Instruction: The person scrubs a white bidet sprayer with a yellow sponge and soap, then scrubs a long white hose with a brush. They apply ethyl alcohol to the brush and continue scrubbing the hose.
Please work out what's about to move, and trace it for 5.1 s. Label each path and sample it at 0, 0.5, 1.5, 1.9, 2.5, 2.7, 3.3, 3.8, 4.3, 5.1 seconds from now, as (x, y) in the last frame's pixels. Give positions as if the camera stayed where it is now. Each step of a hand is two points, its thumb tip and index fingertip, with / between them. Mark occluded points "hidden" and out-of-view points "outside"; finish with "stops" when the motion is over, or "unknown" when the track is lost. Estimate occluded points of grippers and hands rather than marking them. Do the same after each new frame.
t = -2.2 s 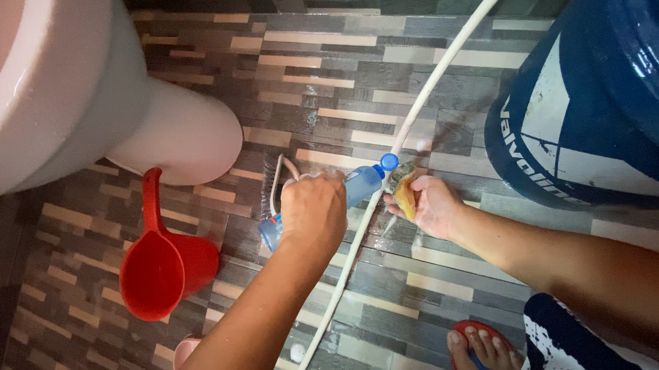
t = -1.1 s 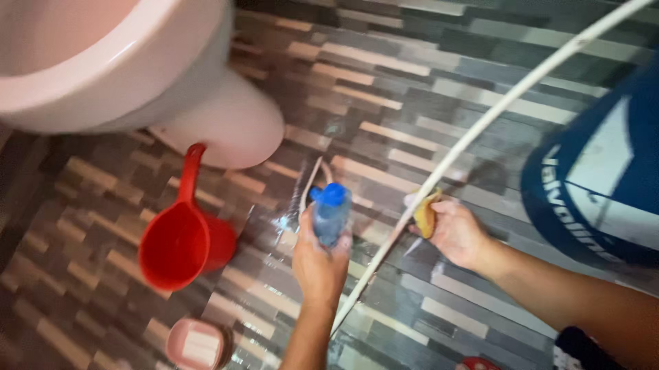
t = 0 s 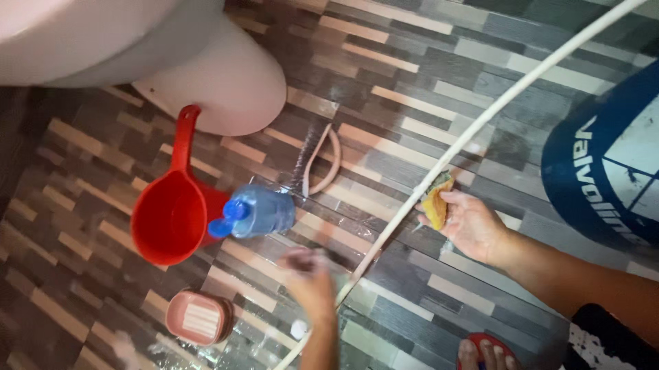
yellow sponge with green scouring side: (438, 200) (442, 178) (481, 126) (491, 130) (445, 235) stops
white scrub brush with loop handle: (318, 159) (318, 159) (318, 159) (318, 159) (326, 165) (347, 167) (459, 181) (430, 205) (436, 192) (436, 191)
long white hose: (458, 146) (470, 129) (495, 102) (495, 106) (466, 132) (466, 132) (466, 132) (466, 127) (473, 125) (465, 128)
left hand: (319, 249)/(309, 248) (418, 196)/(422, 181) (418, 195)/(422, 183) (418, 193)/(423, 183) (336, 177)/(333, 177) (351, 185)/(350, 182) (473, 231)/(483, 214) (405, 213)/(406, 203) (413, 211)/(416, 204) (414, 213)/(417, 204)
right hand: (445, 192)/(429, 189) (439, 203)/(444, 194) (466, 135)/(469, 132) (480, 140)/(480, 133) (428, 220)/(426, 201) (412, 220)/(406, 199) (474, 211)/(499, 132) (424, 229)/(433, 192) (420, 196)/(414, 174) (431, 214)/(421, 179)

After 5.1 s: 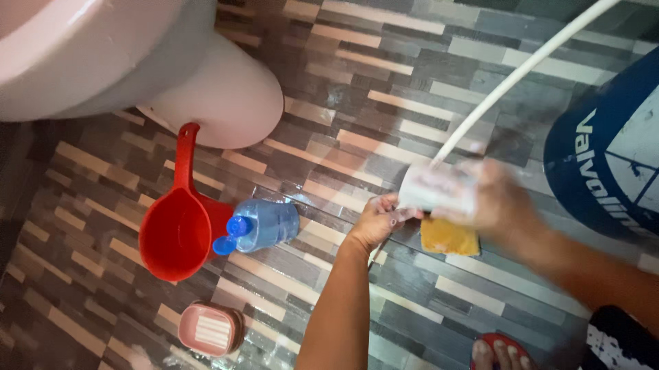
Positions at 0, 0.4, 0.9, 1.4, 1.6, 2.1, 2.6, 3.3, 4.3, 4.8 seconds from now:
white scrub brush with loop handle: (439, 190) (440, 192) (464, 163) (489, 142) (441, 204) (462, 178) (482, 152) (464, 171) (549, 80) (518, 102)
long white hose: (465, 125) (466, 128) (473, 123) (488, 104) (462, 126) (460, 127) (469, 116) (458, 124) (468, 107) (465, 112)
left hand: (417, 213)/(420, 203) (416, 211)/(421, 199) (411, 214)/(415, 190) (411, 212)/(416, 188) stops
right hand: (434, 213)/(423, 178) (438, 215)/(427, 178) (453, 185)/(456, 157) (484, 173)/(499, 132) (440, 231)/(421, 197) (458, 202)/(447, 162) (479, 182)/(485, 135) (461, 199)/(475, 171) (509, 119)/(548, 62) (479, 131)/(500, 82)

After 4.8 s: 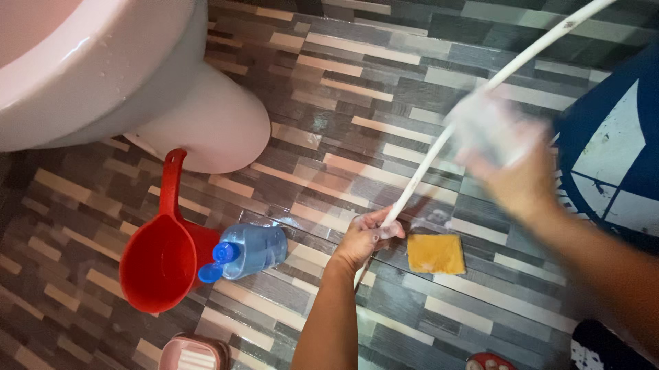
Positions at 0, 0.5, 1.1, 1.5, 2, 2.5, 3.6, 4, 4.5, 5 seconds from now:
white scrub brush with loop handle: (491, 129) (452, 172) (447, 176) (440, 187) (460, 157) (458, 165) (451, 170) (445, 178) (462, 154) (460, 154)
long white hose: (444, 138) (452, 129) (441, 140) (433, 149) (421, 168) (418, 175) (450, 134) (442, 141) (421, 167) (421, 167)
right hand: (458, 156)/(474, 111) (438, 195)/(446, 145) (442, 204)/(450, 160) (436, 211)/(441, 177) (455, 195)/(466, 148) (453, 200)/(459, 160) (453, 200)/(469, 158) (448, 205)/(468, 163) (458, 185)/(492, 152) (457, 188)/(471, 142)

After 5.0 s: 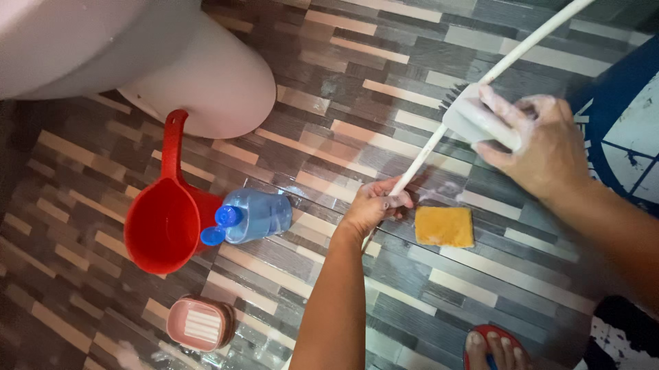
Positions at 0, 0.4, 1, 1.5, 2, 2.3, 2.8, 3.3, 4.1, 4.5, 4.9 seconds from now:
white scrub brush with loop handle: (483, 118) (435, 182) (448, 164) (440, 177) (451, 162) (543, 68) (586, 41) (542, 62) (565, 40) (580, 32) (582, 29)
long white hose: (439, 134) (457, 115) (459, 115) (463, 116) (464, 112) (467, 98) (510, 51) outside (494, 74) (494, 71) (496, 66)
left hand: (408, 202)/(413, 180) (406, 202)/(406, 199) (408, 201)/(413, 179) (410, 201)/(416, 183) (408, 202)/(413, 183) (411, 201)/(419, 181) (434, 145)/(440, 128) (441, 148)/(446, 132) (441, 152)/(448, 135) stops
right hand: (477, 156)/(496, 106) (429, 219)/(436, 167) (452, 188)/(451, 140) (444, 206)/(438, 155) (454, 192)/(445, 144) (507, 110)/(564, 37) (520, 75)/(602, 18) (494, 88)/(552, 15) (518, 63)/(590, 2) (532, 59)/(580, 17) (552, 39)/outside

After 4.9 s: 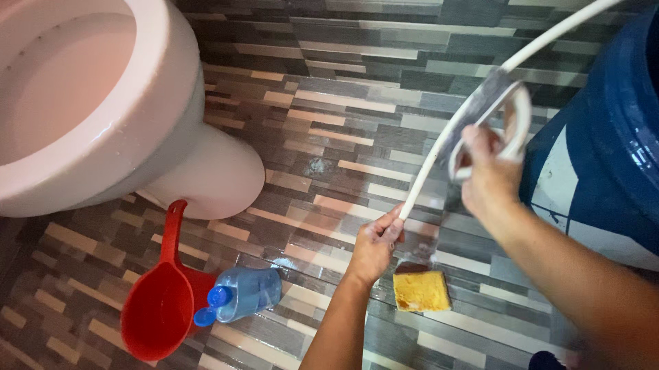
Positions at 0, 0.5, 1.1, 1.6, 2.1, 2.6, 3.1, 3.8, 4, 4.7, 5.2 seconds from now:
yellow sponge with green scouring side: (421, 291) (421, 291) (421, 291) (421, 291) (421, 291) (421, 291) (421, 291) (414, 280) (415, 286) (372, 249) (367, 245)
white scrub brush with loop handle: (491, 125) (470, 143) (421, 211) (395, 250) (405, 237) (423, 209) (415, 326) (405, 325) stops
long white hose: (437, 150) (429, 161) (421, 161) (402, 187) (400, 191) (410, 175) (404, 188) (394, 198) (396, 201) (393, 202) (391, 204)
left hand: (403, 222)/(406, 206) (401, 224)/(406, 207) (384, 248)/(388, 239) (377, 258)/(384, 249) (378, 255)/(382, 244) (379, 257)/(384, 244) (372, 261)/(375, 245) (352, 286)/(348, 275) (353, 289)/(350, 277) (353, 280)/(351, 272) (353, 280)/(352, 273)
right hand: (470, 134)/(505, 103) (439, 161)/(477, 117) (409, 235)/(425, 195) (398, 264)/(390, 220) (404, 261)/(393, 221) (411, 239)/(424, 195) (431, 354)/(397, 314) (410, 296)/(404, 266) (415, 296)/(422, 280) (374, 259)/(383, 253) (373, 262)/(355, 254)

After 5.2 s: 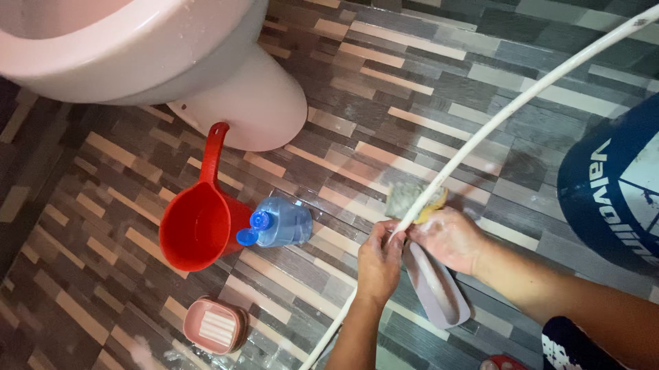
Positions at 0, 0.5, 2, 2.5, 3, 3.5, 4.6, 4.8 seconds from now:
yellow sponge with green scouring side: (416, 201) (494, 136) (598, 36) (581, 60) (606, 37) (599, 51) (543, 174) (543, 174)
white scrub brush with loop handle: (436, 286) (436, 286) (436, 286) (436, 286) (436, 286) (436, 286) (427, 274) (430, 259)
long white hose: (457, 159) (467, 162) (535, 100) (532, 110) (548, 105) (546, 108) (573, 38) (599, 26)
left hand: (401, 233)/(399, 227) (397, 235)/(396, 231) (454, 192)/(456, 175) (459, 191)/(459, 176) (458, 194)/(459, 179) (460, 193)/(461, 177) (494, 114)/(487, 107) (511, 96)/(501, 103)
right hand: (423, 219)/(403, 209) (491, 98)/(483, 113) (611, 49)/(596, 42) (587, 68)/(571, 61) outside/(602, 32) (651, 39)/(602, 46) (433, 296)/(422, 234) (427, 251)/(424, 237)

